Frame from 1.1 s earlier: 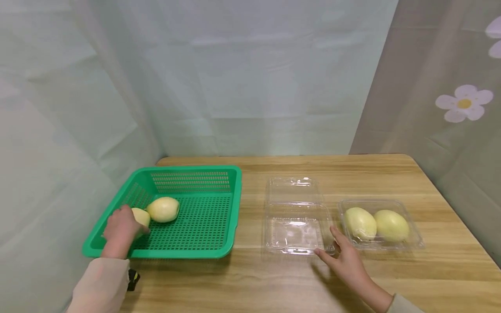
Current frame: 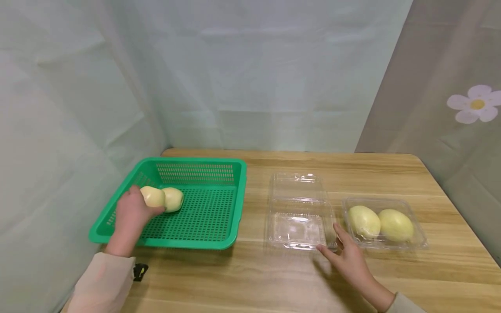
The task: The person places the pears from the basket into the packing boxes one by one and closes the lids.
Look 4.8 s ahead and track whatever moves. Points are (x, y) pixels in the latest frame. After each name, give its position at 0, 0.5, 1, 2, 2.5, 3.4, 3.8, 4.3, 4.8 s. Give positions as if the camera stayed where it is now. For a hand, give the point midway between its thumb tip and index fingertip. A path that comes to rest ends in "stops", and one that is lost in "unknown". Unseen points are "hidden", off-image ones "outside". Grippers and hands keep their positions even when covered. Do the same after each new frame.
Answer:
yellow pear: (151, 199) (171, 191) (191, 186) (231, 189) (261, 194) (292, 205) (303, 209) (309, 216) (314, 223)
left hand: (141, 203) (161, 194) (182, 187) (224, 190) (254, 194) (288, 206) (297, 211) (303, 215) (309, 221)

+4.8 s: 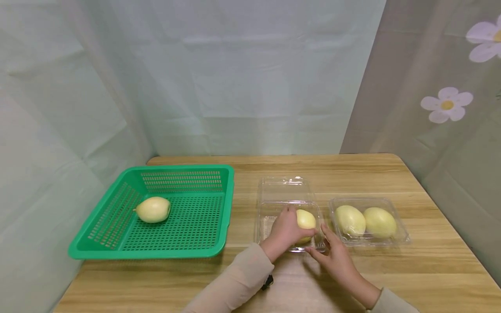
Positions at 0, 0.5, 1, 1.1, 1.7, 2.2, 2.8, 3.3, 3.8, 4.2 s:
left hand: (298, 223) (299, 223) (300, 223) (300, 223) (299, 220) (299, 217) (290, 206) (273, 188) (247, 178) unknown

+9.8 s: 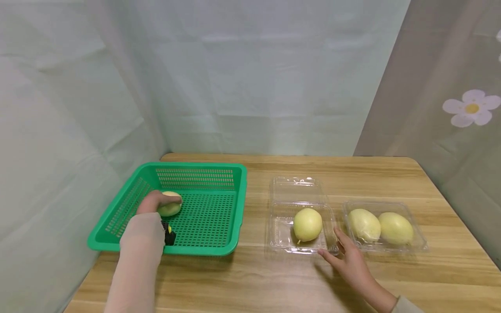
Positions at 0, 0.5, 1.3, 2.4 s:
yellow pear: (168, 203) (169, 203) (169, 199) (176, 190)
left hand: (158, 198) (161, 199) (160, 195) (165, 187)

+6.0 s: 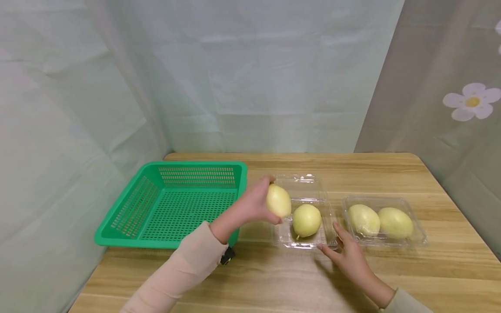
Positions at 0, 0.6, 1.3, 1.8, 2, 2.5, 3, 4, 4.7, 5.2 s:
yellow pear: hidden (287, 215) (289, 219) (290, 222) (290, 223) (289, 225) stops

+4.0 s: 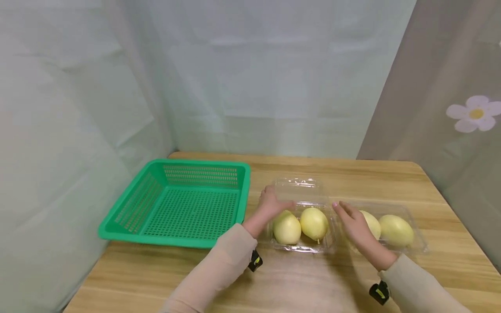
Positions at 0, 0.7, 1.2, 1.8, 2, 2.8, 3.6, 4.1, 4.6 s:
left hand: (275, 193) (264, 182) unknown
right hand: (330, 203) (326, 193) (326, 190) (327, 187) (327, 187) (331, 186) (332, 187) (333, 191) (332, 192)

